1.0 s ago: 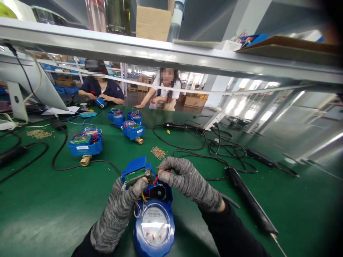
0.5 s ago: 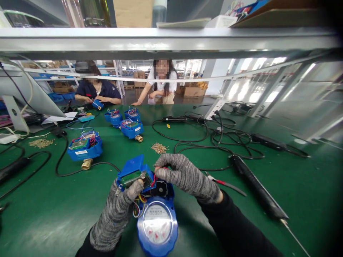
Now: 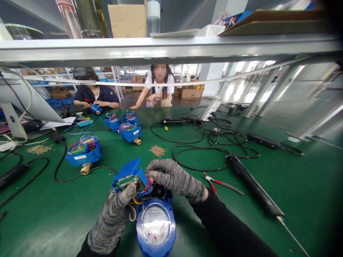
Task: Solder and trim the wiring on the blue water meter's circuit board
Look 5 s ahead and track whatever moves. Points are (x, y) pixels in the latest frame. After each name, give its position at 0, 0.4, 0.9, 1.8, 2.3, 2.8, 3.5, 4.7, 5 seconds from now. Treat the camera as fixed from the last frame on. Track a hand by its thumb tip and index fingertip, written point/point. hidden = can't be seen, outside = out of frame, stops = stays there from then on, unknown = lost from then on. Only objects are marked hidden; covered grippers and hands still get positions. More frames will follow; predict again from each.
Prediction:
blue circuit board module with LCD: (131, 178) (130, 178) (129, 178) (132, 179) (130, 180) (132, 179) (140, 176) (149, 168) (149, 168)
left hand: (136, 182)/(141, 178) (136, 181)/(143, 179) (140, 183)/(138, 180) (147, 183)/(145, 178) (144, 181)/(142, 174) (147, 184)/(145, 179) (154, 184)/(149, 170) (155, 172)/(159, 169) (153, 165)/(158, 167)
right hand: (149, 173)/(148, 179) (146, 176)/(147, 183) (159, 188)/(155, 183) (159, 187)/(153, 181) (156, 189)/(154, 182) (157, 184)/(152, 179) (160, 186)/(154, 180) (162, 178)/(160, 174) (168, 173)/(161, 173)

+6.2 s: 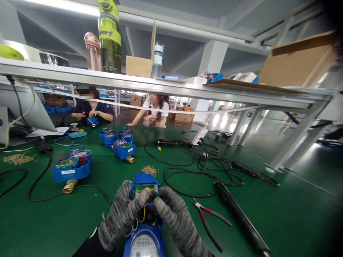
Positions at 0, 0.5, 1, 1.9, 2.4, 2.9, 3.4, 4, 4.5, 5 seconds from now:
blue circuit board module with LCD: (146, 188) (148, 189) (151, 192) stops
left hand: (150, 189)/(150, 193) (151, 196)/(154, 198) (143, 201)/(148, 206) (134, 196)/(137, 203) (137, 194)/(135, 201) (138, 192)/(134, 200) (135, 187)/(133, 191) (141, 216)/(141, 215) (136, 208)/(138, 202) (138, 212)/(138, 201)
right hand: (157, 197)/(152, 196) (159, 198)/(154, 193) (158, 196)/(155, 205) (161, 194)/(161, 210) (158, 194)/(156, 204) (159, 195)/(156, 203) (158, 195)/(158, 208) stops

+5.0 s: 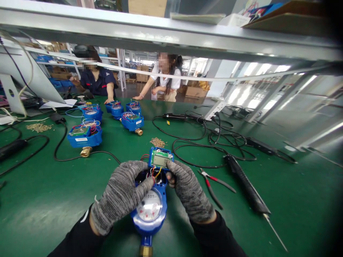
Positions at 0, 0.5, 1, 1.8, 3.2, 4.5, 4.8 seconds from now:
left hand: (148, 175)/(148, 167) (150, 169)/(151, 173) (151, 170)/(153, 172) (153, 170)/(151, 174) (155, 170)/(155, 171) stops
right hand: (171, 162)/(169, 175) (171, 161)/(169, 174) (174, 161)/(168, 172) (173, 161)/(170, 174) (171, 162)/(168, 167) (169, 163)/(166, 163) (169, 163)/(166, 162)

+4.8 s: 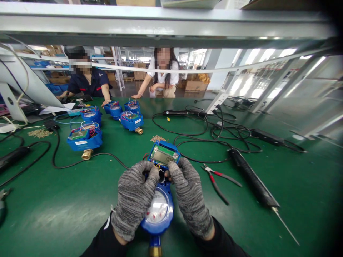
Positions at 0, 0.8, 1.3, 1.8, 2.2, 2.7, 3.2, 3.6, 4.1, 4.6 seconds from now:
left hand: (156, 168)/(156, 171) (151, 167)/(151, 167) (149, 169)/(151, 164) (146, 169)/(147, 164) (149, 169)/(150, 164) (154, 168)/(156, 168) (152, 170)/(153, 169) (151, 171)/(151, 170) (154, 168)/(151, 174) (154, 171)/(157, 171)
right hand: (169, 162)/(167, 161) (166, 167)/(165, 167) (166, 166)/(165, 165) (165, 171)/(165, 170) (166, 166)/(165, 166) (170, 163)/(168, 159) (171, 162)/(168, 171) (171, 161)/(169, 170) (170, 161)/(169, 172) (169, 162)/(167, 167)

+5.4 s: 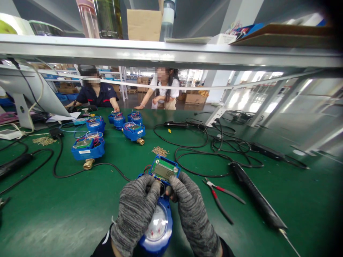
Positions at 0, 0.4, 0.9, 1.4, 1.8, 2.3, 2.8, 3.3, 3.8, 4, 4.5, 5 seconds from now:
left hand: (157, 180)/(158, 190) (156, 183)/(155, 182) (157, 183)/(155, 181) (155, 183)/(154, 181) (154, 183)/(154, 182) (153, 182)/(157, 185) (154, 181)/(157, 187) (155, 181)/(157, 189) (154, 182)/(157, 187) (153, 182)/(154, 184) (152, 182)/(155, 184) (150, 184)/(151, 181)
right hand: (171, 176)/(169, 183) (172, 175)/(169, 178) (172, 176)/(169, 177) (171, 175)/(168, 182) (171, 176)/(167, 179) (170, 177)/(168, 178) (167, 180)/(166, 181) stops

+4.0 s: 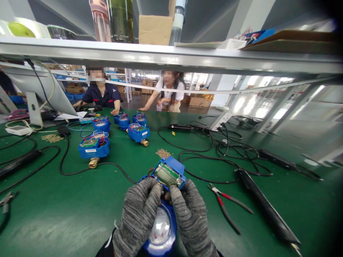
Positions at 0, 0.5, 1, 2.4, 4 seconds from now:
left hand: (159, 185)/(160, 186) (158, 185)/(161, 186) (156, 187)/(156, 184) (161, 190)/(160, 188) (160, 186)/(152, 155)
right hand: (173, 185)/(171, 184) (172, 187)/(172, 185) (172, 186)/(171, 184) (181, 181)/(176, 182) (178, 177)/(178, 195)

